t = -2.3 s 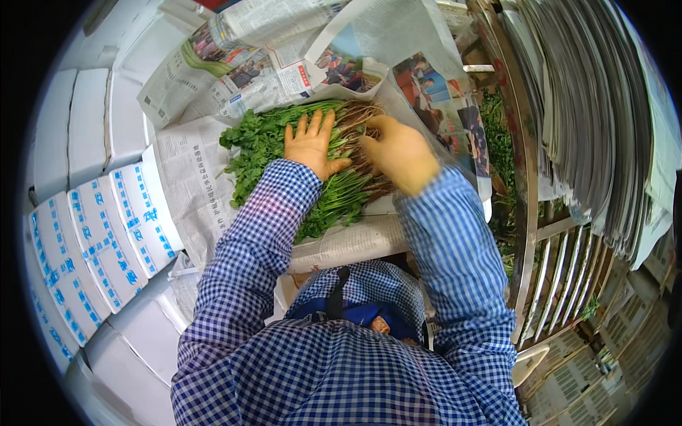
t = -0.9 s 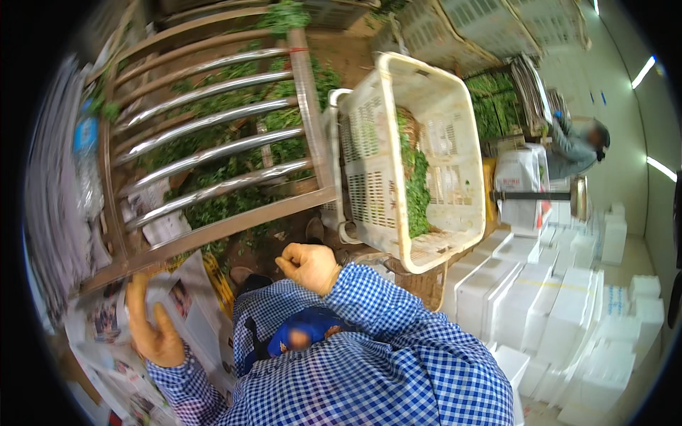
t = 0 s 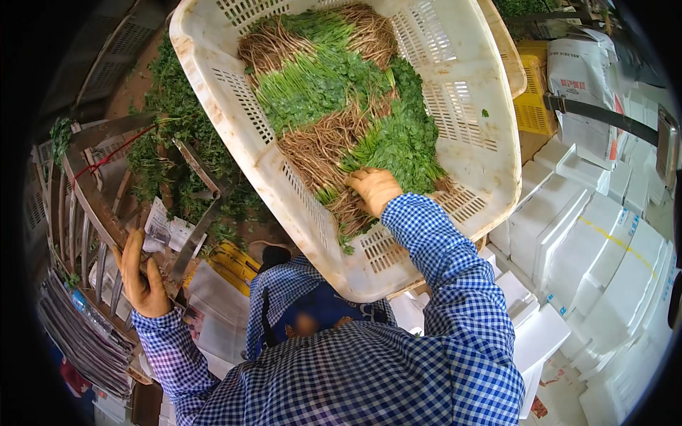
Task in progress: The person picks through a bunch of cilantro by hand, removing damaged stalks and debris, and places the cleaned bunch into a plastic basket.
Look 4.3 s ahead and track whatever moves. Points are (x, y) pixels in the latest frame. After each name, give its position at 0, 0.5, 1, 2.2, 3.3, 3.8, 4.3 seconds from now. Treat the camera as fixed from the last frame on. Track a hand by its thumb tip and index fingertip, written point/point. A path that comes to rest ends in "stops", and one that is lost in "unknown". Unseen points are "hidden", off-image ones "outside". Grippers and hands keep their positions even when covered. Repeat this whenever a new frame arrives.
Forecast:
bunch of cilantro with roots: (392, 165) (394, 169) (392, 167) (385, 185) (388, 186) (390, 184) (394, 184)
right hand: (362, 196)/(350, 179) (365, 205)/(356, 197) (383, 190)/(372, 179) (405, 206)/(413, 208) (376, 229)/(363, 230) (358, 215)/(340, 204) (352, 224)/(356, 218)

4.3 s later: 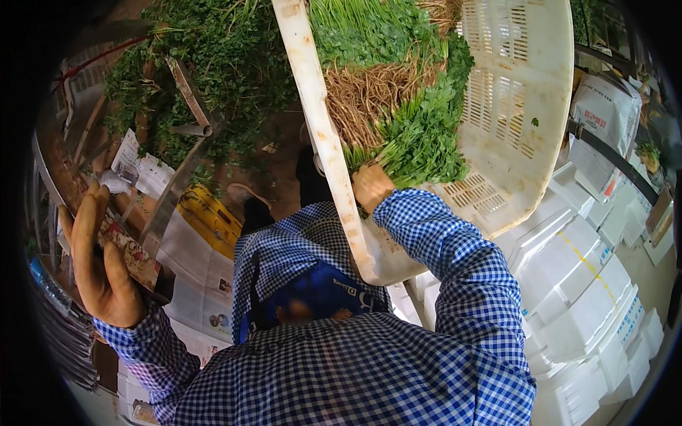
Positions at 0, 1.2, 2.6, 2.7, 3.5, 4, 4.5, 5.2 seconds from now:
bunch of cilantro with roots: (413, 158) (443, 163) (447, 151) (447, 150) (492, 154) (474, 276) (64, 171) (95, 143)
left hand: (101, 241)/(89, 196) (109, 262)/(93, 212) (385, 172)/(394, 162) (381, 174)/(388, 166) (399, 159)/(420, 134) (312, 345)/(426, 202) (54, 259)/(66, 198) (79, 227)/(92, 184)
right hand: (360, 191)/(364, 185) (412, 215)/(406, 210) (420, 213)/(416, 204) (419, 215)/(414, 203) (508, 185)/(503, 180) (302, 369)/(321, 360) (120, 275)/(122, 268) (175, 362)/(150, 358)

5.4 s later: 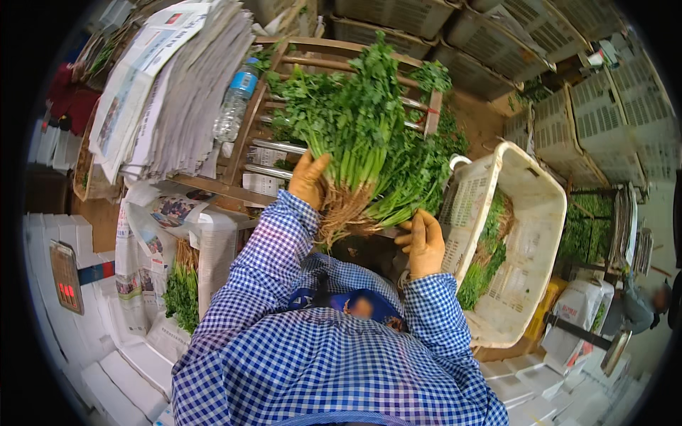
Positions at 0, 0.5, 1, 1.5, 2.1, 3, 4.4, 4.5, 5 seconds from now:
bunch of cilantro with roots: (357, 147) (327, 125) (300, 126) (285, 118) (293, 104) (292, 112) (325, 119) (323, 120) (339, 132)
leafy cilantro stalk: hidden hidden hidden hidden (333, 160) (298, 31) hidden hidden hidden
left hand: (329, 152)/(317, 146) (333, 159)/(328, 135) (318, 155)/(308, 139) (319, 152)/(314, 140) (324, 157)/(315, 141) (319, 166)/(304, 153) (301, 165)/(292, 150) (304, 160)/(297, 147) (284, 174)/(286, 155)
right hand: (416, 218)/(417, 212) (369, 165)/(392, 153) (393, 157)/(411, 136) (336, 170)/(349, 148) (328, 177)/(333, 167) (309, 21)/(308, 25) (390, 170)/(396, 141) (372, 179)/(393, 155) (414, 192)/(424, 155)

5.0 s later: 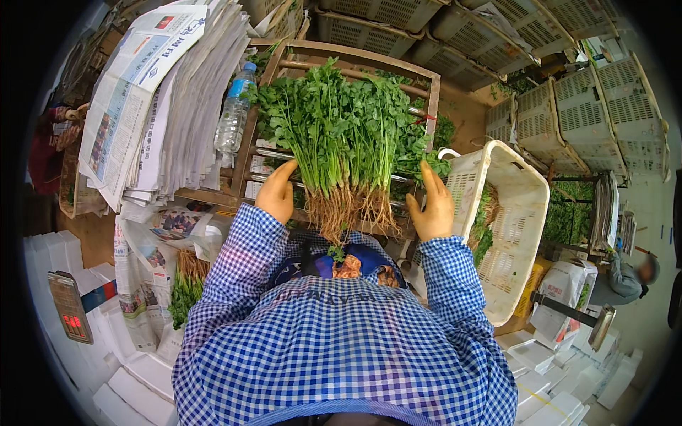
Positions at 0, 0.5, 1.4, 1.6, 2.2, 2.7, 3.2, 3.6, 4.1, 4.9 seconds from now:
left hand: (290, 181)/(291, 162) (366, 139)/(387, 118) (381, 135)/(380, 121) (383, 135)/(384, 121) unknown
right hand: (414, 195)/(424, 162) (361, 172)/(377, 150) (412, 232)/(398, 223) (403, 176)/(413, 151) (362, 166)/(368, 162) (494, 166)/(463, 141) (361, 190)/(374, 178) (367, 171)/(361, 180) (426, 132)/(413, 142) (363, 221)/(364, 221)

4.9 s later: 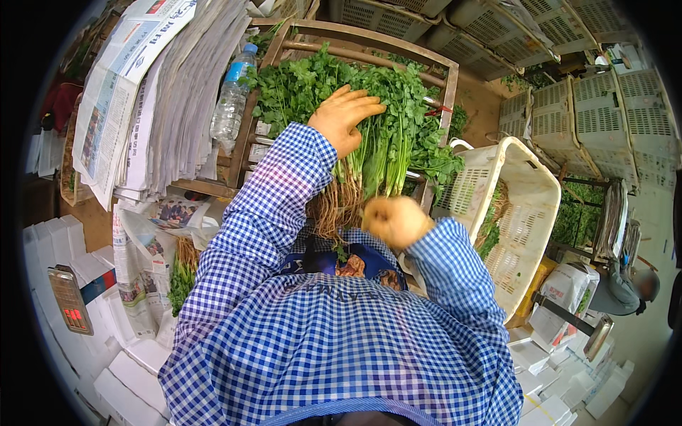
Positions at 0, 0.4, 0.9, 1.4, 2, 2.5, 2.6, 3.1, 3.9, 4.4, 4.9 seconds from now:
left hand: (347, 122)/(381, 104) (347, 119)/(379, 100) (353, 112)/(380, 91) (352, 167)/(350, 148) (354, 164)/(355, 148) (352, 164)/(353, 147) (350, 162)/(354, 143) (397, 136)/(421, 130) (398, 135)/(419, 126) (397, 138)/(408, 128) (406, 143)/(413, 133)
right hand: (367, 219)/(368, 217) (419, 178)/(422, 155) (433, 178)/(421, 180) (423, 133)/(429, 135) (475, 138)/(480, 136) (415, 184)/(425, 176) (397, 178)/(408, 174) (415, 165)/(418, 161) (398, 161)/(406, 161) (412, 211)/(408, 215) (398, 169)/(391, 173)

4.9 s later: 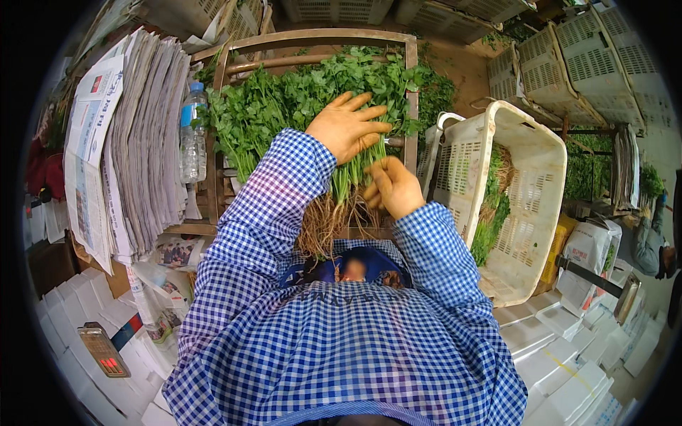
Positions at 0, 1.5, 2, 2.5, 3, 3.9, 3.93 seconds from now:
left hand: (378, 137)/(386, 123) (379, 135)/(386, 122) (378, 132)/(387, 115) (368, 129)/(387, 111) (370, 127)/(387, 107) (378, 213)/(392, 192) (382, 211)/(395, 190)
right hand: (375, 167)/(369, 172) (436, 218)/(416, 205) (378, 175)/(380, 150) (388, 185)/(395, 186) (392, 180)/(393, 181) (410, 166)/(401, 166) (406, 167)/(398, 165)

